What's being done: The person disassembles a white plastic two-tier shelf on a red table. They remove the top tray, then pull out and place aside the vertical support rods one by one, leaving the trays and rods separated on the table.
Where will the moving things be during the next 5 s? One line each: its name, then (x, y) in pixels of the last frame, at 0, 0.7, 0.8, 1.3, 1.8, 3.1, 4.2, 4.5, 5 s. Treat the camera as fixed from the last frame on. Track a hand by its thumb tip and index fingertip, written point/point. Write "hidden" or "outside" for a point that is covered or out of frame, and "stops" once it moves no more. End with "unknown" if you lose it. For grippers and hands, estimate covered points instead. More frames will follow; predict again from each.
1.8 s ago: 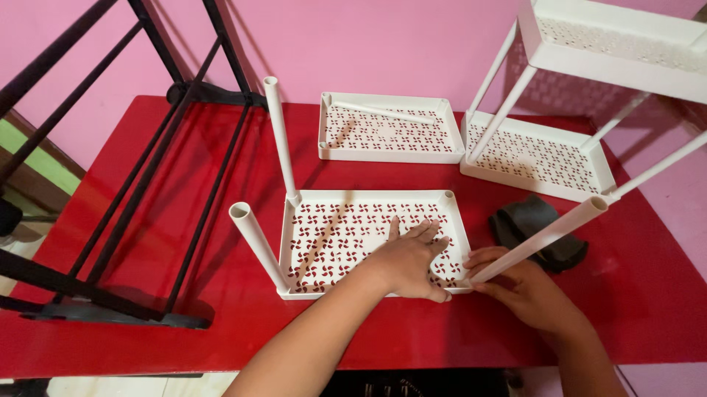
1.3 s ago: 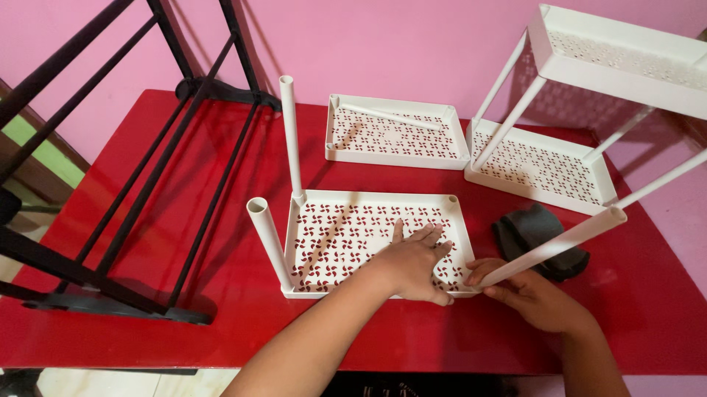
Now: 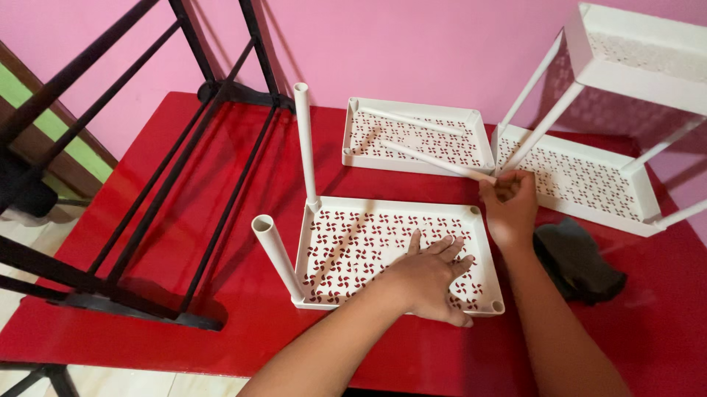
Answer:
white plastic rod: (437, 162) (427, 134) stops
white plastic rod: (306, 143) (306, 143) (306, 143) (306, 143) (306, 143) (306, 143) (342, 143) (333, 155) (328, 146)
white perforated plastic tray: (395, 255) (407, 249) (422, 248) (431, 248) (426, 254) (422, 255) (424, 256) (422, 263) (421, 267)
left hand: (463, 327)/(468, 259) (482, 322)/(477, 280) (497, 306)/(491, 274) (276, 142)/(258, 124) (350, 197)/(347, 183) (351, 195)/(336, 190) (351, 192)/(337, 185) (333, 168)/(349, 178) (331, 162)/(337, 181)
right hand: (484, 181)/(502, 176) (473, 214)/(461, 205) (493, 211)/(478, 201) (505, 219)/(488, 203) (490, 215)/(474, 201) (473, 218)/(473, 203) (479, 217)/(473, 204) (478, 219)/(467, 207) (479, 220)/(461, 209)

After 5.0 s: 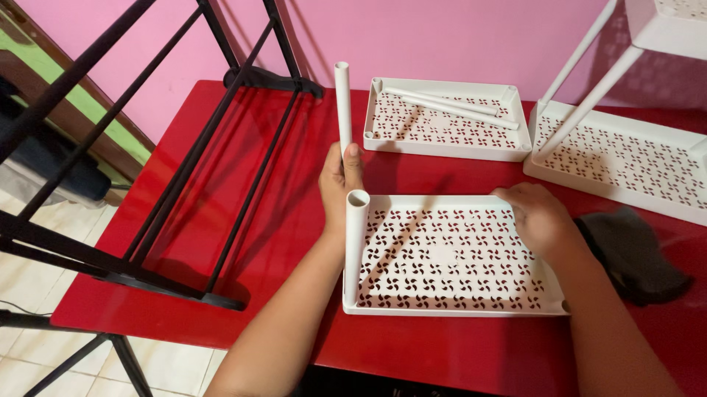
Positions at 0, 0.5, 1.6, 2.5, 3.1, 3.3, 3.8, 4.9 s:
white plastic rod: (346, 126) (356, 128) (352, 126) (355, 125) (354, 123) (352, 129) (359, 128) (363, 131)
left hand: (353, 144)/(359, 164) (360, 147)/(374, 140) (373, 159)/(362, 145) (373, 173)/(371, 161) (375, 175)/(359, 166) (370, 181)/(365, 159) (373, 181)/(368, 170) (373, 180)/(368, 166)
right hand: (516, 205)/(495, 193) (520, 201)/(504, 190) stops

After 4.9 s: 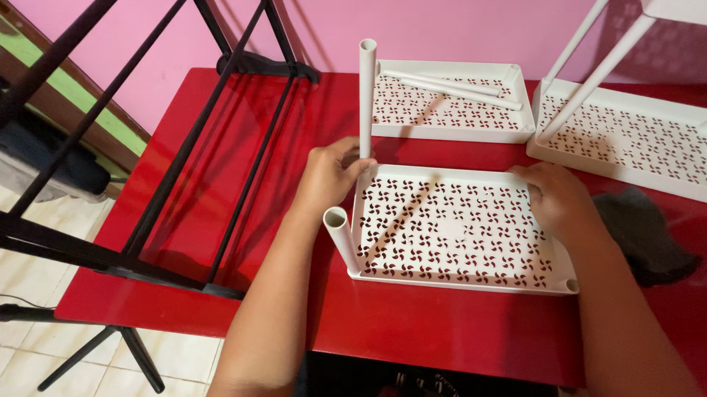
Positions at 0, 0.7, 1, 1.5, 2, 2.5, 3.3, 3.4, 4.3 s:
left hand: (374, 162)/(369, 147) (369, 153)/(377, 125) (366, 147)/(372, 133) (372, 143)/(362, 128) (370, 149)/(372, 122) (374, 151)/(368, 140) (369, 151)/(375, 132) (367, 155)/(376, 135) (374, 152)/(362, 137)

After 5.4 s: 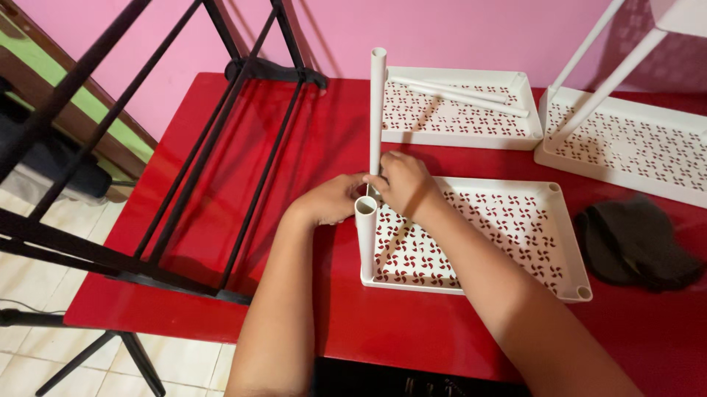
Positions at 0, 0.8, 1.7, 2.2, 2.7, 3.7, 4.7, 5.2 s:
white plastic rod: (376, 115) (377, 115) (378, 114) (380, 112) (382, 111) (380, 110) (399, 95) (447, 111)
left hand: (371, 206)/(379, 193) (371, 207)/(381, 198) (383, 205)/(385, 197) (382, 205)/(377, 205) (382, 206)/(384, 192) (380, 207)/(384, 194) (384, 205)/(385, 196) (386, 204)/(388, 194)
right hand: (369, 178)/(386, 174) (368, 182)/(390, 177) (374, 174)/(368, 165) (368, 177)/(379, 168) (372, 172)/(371, 164) (371, 169)/(371, 159) (372, 156)/(369, 138) (431, 116)/(436, 104)

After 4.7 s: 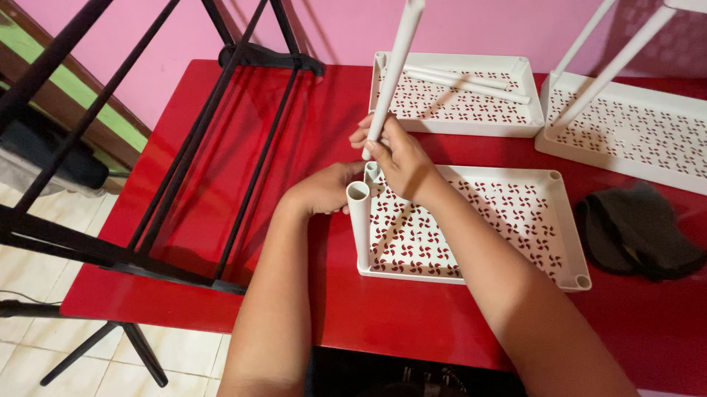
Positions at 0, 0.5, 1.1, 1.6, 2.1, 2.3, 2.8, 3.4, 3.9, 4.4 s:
white plastic rod: (391, 77) (442, 94) (452, 109) (438, 97) stops
left hand: (379, 193)/(380, 184) (380, 192)/(382, 182) (379, 193)/(382, 179) (372, 190)/(374, 176) (372, 186)/(376, 171) stops
right hand: (365, 143)/(361, 123) (426, 101)/(432, 88) (419, 131)/(437, 86) (370, 165)/(357, 153) (377, 261)/(360, 245) (356, 272)/(369, 248) (353, 266)/(367, 249) (356, 267)/(365, 250) (353, 268)/(364, 253) (349, 270)/(360, 251)

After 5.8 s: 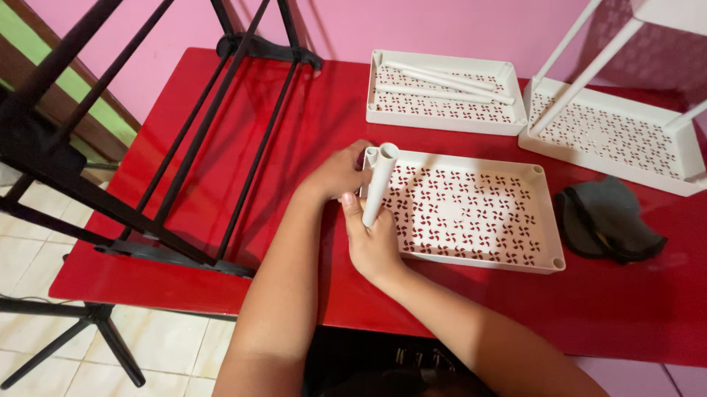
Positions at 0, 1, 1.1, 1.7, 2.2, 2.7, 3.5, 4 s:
white plastic rod: (377, 193) (373, 197) (376, 196) (367, 195) (354, 193) (351, 184) (354, 187) (344, 180)
left hand: (373, 174)/(373, 152) (374, 170)/(376, 151) (373, 171)/(373, 149) (373, 134)/(372, 123) (343, 193)/(366, 222) (354, 195)/(375, 209) (369, 195)/(366, 201) (364, 188)/(360, 193)
right hand: (347, 196)/(351, 225) (334, 229)/(361, 241) (346, 241)/(358, 241) (380, 258)/(380, 234) (382, 257)/(387, 250) stops

